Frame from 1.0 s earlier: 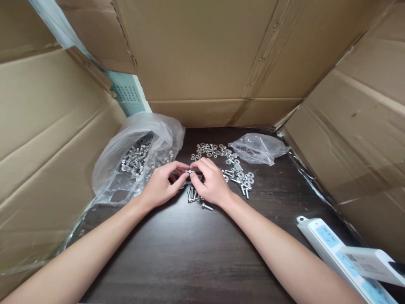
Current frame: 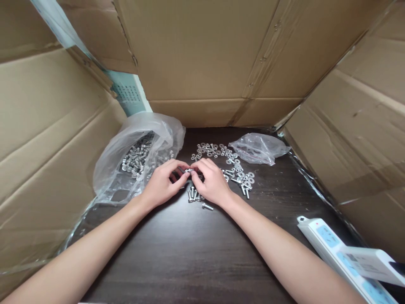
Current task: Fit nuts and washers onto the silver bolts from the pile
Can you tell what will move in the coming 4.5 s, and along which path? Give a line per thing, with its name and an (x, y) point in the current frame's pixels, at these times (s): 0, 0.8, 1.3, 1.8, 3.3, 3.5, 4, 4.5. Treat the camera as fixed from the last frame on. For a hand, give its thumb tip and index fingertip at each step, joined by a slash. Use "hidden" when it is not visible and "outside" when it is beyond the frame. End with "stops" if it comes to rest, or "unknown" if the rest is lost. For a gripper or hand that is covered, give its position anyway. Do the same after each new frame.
left hand: (189, 173)/(189, 169) (190, 175)/(187, 171) (189, 176)/(187, 174) (188, 177)/(188, 173) (188, 178)/(190, 172) (188, 178)/(190, 172) (186, 172)/(189, 160) (185, 172)/(190, 168)
right hand: (193, 171)/(190, 173) (192, 171)/(189, 173) (192, 172)/(189, 174) (193, 171)/(190, 174) (193, 170)/(192, 176) (192, 172)/(192, 177) (196, 168)/(197, 177) (196, 168)/(198, 178)

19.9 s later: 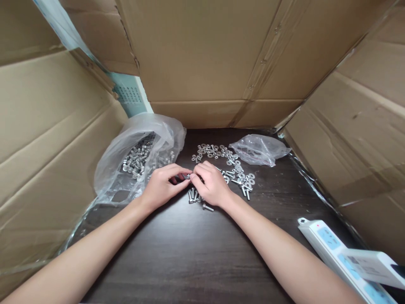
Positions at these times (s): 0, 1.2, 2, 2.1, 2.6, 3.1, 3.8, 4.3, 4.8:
right hand: (191, 174)/(196, 183) (191, 176)/(195, 183) (191, 174)/(194, 184) (192, 173)/(195, 184) (191, 174)/(196, 184) (191, 172)/(196, 184) (192, 172)/(193, 181) (192, 173)/(191, 174) (191, 174)/(191, 175)

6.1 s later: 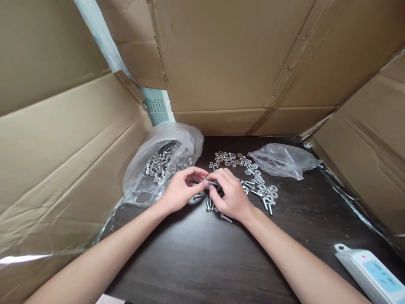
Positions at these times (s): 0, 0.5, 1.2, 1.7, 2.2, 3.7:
silver bolt: (198, 196) (198, 196) hidden hidden (206, 183) (206, 178)
silver washer: hidden hidden hidden (225, 177) (226, 177) (210, 179)
left hand: (208, 183)/(208, 177) (164, 160)/(169, 155) (204, 189)/(206, 187) (210, 188)/(212, 181) (206, 186)/(208, 182) (205, 179)/(206, 175)
right hand: (211, 185)/(207, 182) (222, 180)/(215, 174) (219, 176)/(211, 174) (226, 176)/(224, 175) (226, 178)/(225, 176) (212, 180)/(208, 180)

